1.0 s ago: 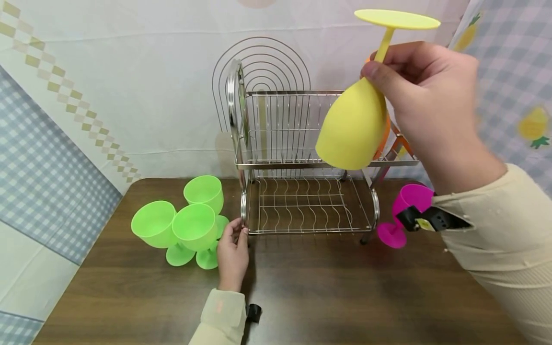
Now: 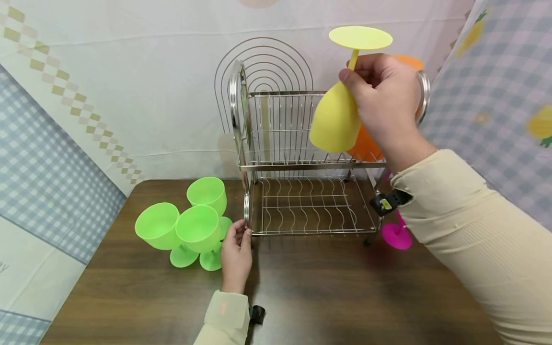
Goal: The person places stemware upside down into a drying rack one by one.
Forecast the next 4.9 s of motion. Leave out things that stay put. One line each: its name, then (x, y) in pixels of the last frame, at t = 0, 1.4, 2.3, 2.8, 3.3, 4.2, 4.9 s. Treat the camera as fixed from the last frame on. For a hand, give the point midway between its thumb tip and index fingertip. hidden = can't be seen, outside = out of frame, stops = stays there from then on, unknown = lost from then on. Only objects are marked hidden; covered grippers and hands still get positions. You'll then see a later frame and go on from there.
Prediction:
yellow plastic goblet: (341, 103) (335, 118) stops
right hand: (344, 74) (339, 93) (364, 107) (408, 134) (434, 161) (434, 182) (434, 188)

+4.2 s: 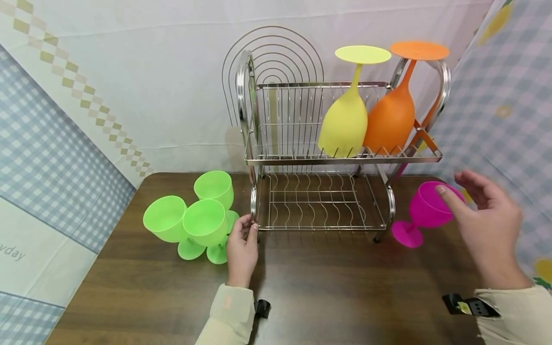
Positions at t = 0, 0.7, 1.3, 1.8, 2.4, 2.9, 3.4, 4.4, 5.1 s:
magenta plastic goblet: (427, 212) (427, 212) (427, 212) (427, 212) (428, 212) (432, 213) (439, 216) (431, 235) (410, 245)
left hand: (257, 220) (257, 220) (257, 220) (257, 220) (257, 220) (258, 220) (257, 216) (265, 215) (303, 231)
right hand: (450, 179) (450, 185) (447, 190) (443, 193) (440, 200) (443, 204) (448, 203) (435, 220) (390, 237)

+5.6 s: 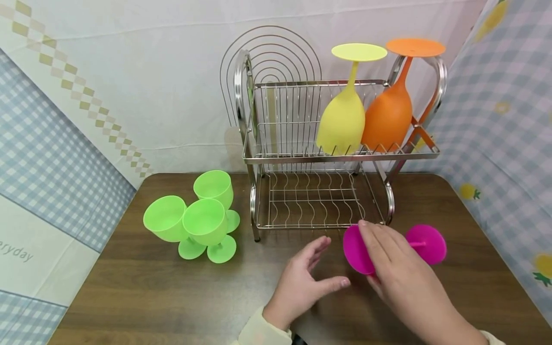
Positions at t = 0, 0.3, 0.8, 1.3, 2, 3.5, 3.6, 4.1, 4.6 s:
magenta plastic goblet: (386, 247) (377, 251) (373, 251) (372, 250) (365, 248) stops
right hand: (367, 248) (353, 248) (340, 250) (340, 251) (353, 254) (383, 246) (383, 243) (384, 234) (386, 235)

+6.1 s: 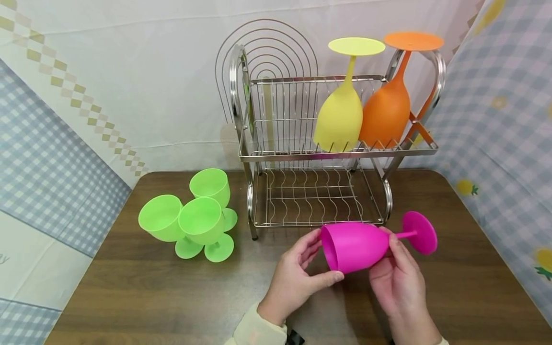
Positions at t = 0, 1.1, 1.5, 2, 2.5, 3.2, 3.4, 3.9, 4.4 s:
magenta plastic goblet: (368, 244) (366, 238) (361, 242) (353, 247) (348, 251) (342, 250) stops
right hand: (389, 232) (383, 222) (369, 226) (356, 231) (351, 237) (350, 234) (347, 234) (337, 244) (340, 244)

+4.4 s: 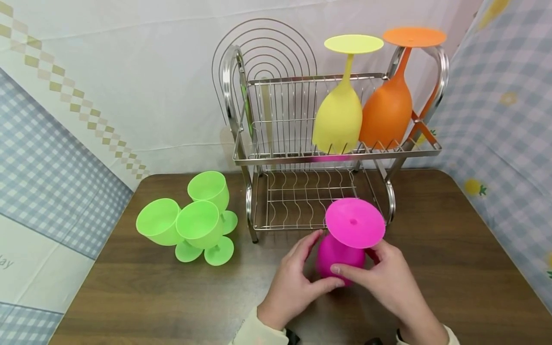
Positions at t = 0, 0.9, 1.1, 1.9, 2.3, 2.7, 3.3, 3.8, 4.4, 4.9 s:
magenta plastic goblet: (345, 251) (348, 248) (347, 249) (345, 250) (345, 251) (343, 247) (342, 235) (341, 222) (338, 204) (335, 188)
left hand: (335, 253) (275, 217) (268, 214) (253, 221) stops
right hand: (340, 248) (344, 245) (343, 245) (340, 246) (340, 247) (337, 243) (337, 233) (335, 226) (328, 211) (328, 197)

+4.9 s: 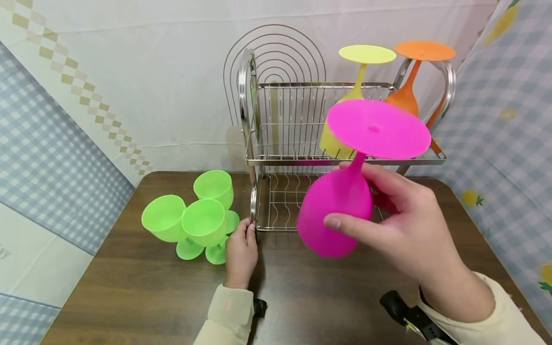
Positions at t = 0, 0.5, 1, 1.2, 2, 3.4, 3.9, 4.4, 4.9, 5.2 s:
magenta plastic goblet: (345, 191) (344, 174) (344, 157) (347, 148) (336, 120) (303, 97) (296, 98) (291, 94) (288, 108) (288, 113)
right hand: (338, 199) (335, 179) (337, 161) (338, 151) (325, 118) (295, 92) (293, 90) (289, 88) (286, 106) (286, 111)

